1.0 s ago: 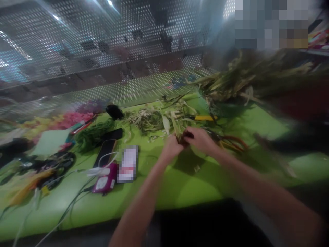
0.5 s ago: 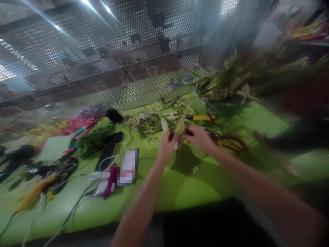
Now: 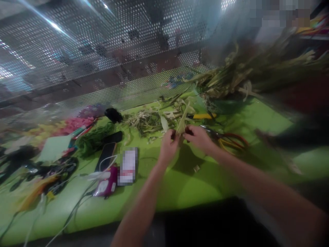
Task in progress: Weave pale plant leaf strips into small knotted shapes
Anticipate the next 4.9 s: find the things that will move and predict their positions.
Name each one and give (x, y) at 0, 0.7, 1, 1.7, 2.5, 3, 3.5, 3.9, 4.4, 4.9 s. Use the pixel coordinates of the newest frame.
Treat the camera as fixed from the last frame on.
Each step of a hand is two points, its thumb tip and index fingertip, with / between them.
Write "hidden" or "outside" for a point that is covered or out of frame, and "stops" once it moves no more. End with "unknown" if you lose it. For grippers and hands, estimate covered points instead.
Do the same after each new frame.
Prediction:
pale leaf strip bundle: (180, 127) (180, 126) (180, 126) (189, 126) (179, 126) (180, 127) (187, 126) (192, 123) (186, 129) (179, 126)
left hand: (180, 134)/(178, 136) (179, 133)/(178, 134) (180, 134)/(179, 135) (144, 125)/(143, 126) (179, 133)/(179, 134) (180, 134)/(179, 133) (175, 133)/(174, 133) (90, 136)/(92, 139) (169, 130)/(168, 131) (178, 133)/(180, 135)
right hand: (184, 135)/(184, 135) (182, 134)/(182, 134) (184, 135)/(184, 135) (189, 124)/(192, 124) (183, 133)/(184, 132) (183, 134)/(183, 134) (191, 126)/(194, 128) (195, 119)/(199, 121) (184, 129)/(186, 128) (182, 134)/(184, 131)

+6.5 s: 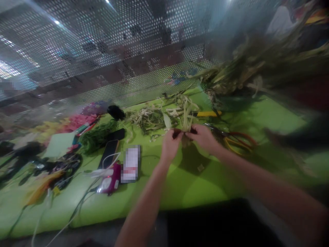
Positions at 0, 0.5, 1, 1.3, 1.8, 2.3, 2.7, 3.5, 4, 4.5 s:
pale leaf strip bundle: (186, 125) (190, 129) (197, 122) (191, 127) (188, 126) (191, 124) (193, 123) (183, 122) (173, 127) (169, 124)
left hand: (183, 133)/(182, 133) (189, 134)/(188, 135) (112, 121)/(113, 123) (173, 127)/(171, 127) (183, 131)/(185, 131) (186, 136)/(186, 129) (187, 136)/(188, 140) (176, 133)/(176, 138) (165, 125)/(163, 122) (176, 127)/(181, 133)
right hand: (186, 134)/(188, 136) (189, 131)/(192, 133) (194, 120)/(198, 123) (187, 129)/(189, 129) (184, 131)/(189, 132) (187, 127)/(190, 125) (187, 126)/(191, 127) (195, 121)/(191, 111) (185, 129)/(187, 138) (179, 141)/(183, 146)

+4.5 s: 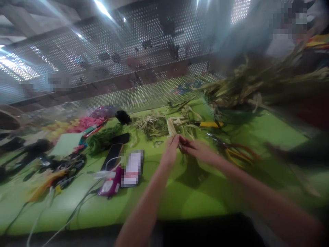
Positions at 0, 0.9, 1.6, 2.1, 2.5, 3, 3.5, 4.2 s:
pale leaf strip bundle: (173, 132) (190, 133) stops
left hand: (179, 135)/(184, 141) (188, 139)/(192, 144) (189, 140)/(193, 148) (188, 139)/(192, 145) (188, 140)/(192, 145) (188, 140)/(192, 145) (185, 138)/(189, 146) (186, 138)/(193, 146)
right hand: (181, 149)/(185, 154) (195, 131)/(199, 136) (193, 134)/(198, 131) (194, 132)/(199, 135) (194, 133)/(199, 132) (194, 132)/(200, 127) (193, 133)/(197, 134) (194, 134)/(196, 133)

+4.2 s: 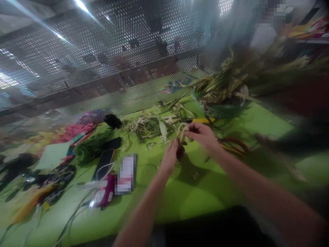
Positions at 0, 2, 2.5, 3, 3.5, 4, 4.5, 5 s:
pale leaf strip bundle: (180, 133) (186, 133) (183, 128) (183, 127) (180, 129) (175, 129) (175, 129) (174, 132)
right hand: (184, 134)/(187, 132) (192, 123)/(193, 122) (189, 124)/(190, 123) (187, 126)/(189, 128) (186, 130)/(190, 131) (185, 134)/(186, 127) (184, 129)/(192, 135) (185, 128)/(192, 135)

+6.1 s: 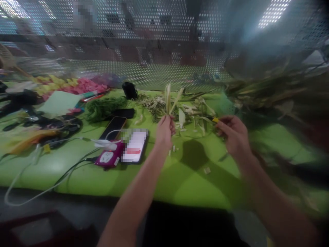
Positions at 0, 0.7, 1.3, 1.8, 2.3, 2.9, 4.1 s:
pale leaf strip bundle: (170, 106) (168, 101) (201, 129) (200, 124) (195, 121) (193, 118) (192, 117)
left hand: (173, 116)/(175, 120) (170, 112)/(170, 117) (190, 134)/(192, 140) (191, 131)/(192, 136) (190, 129)/(192, 134) (188, 126)/(189, 132) (186, 125)/(188, 129)
right hand: (218, 123)/(221, 120) (216, 134)/(214, 133) (244, 155)/(239, 142) (254, 158)/(244, 149) (252, 159)/(246, 146) (244, 151)/(242, 140) (244, 146)/(238, 139)

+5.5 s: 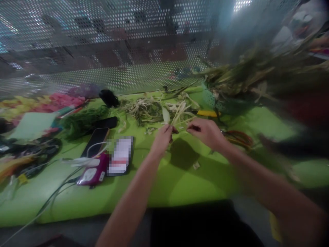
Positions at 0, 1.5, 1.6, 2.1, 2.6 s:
pale leaf strip bundle: (177, 117) (181, 118) (181, 119) (197, 147) (181, 119)
left hand: (172, 126)/(176, 132) (175, 126)/(177, 132) (173, 127)/(176, 133) (187, 139)/(190, 143) unknown
right hand: (188, 130)/(187, 131) (183, 134)/(184, 136) (182, 135)/(182, 138) (189, 129)/(189, 131) (184, 134)/(183, 137)

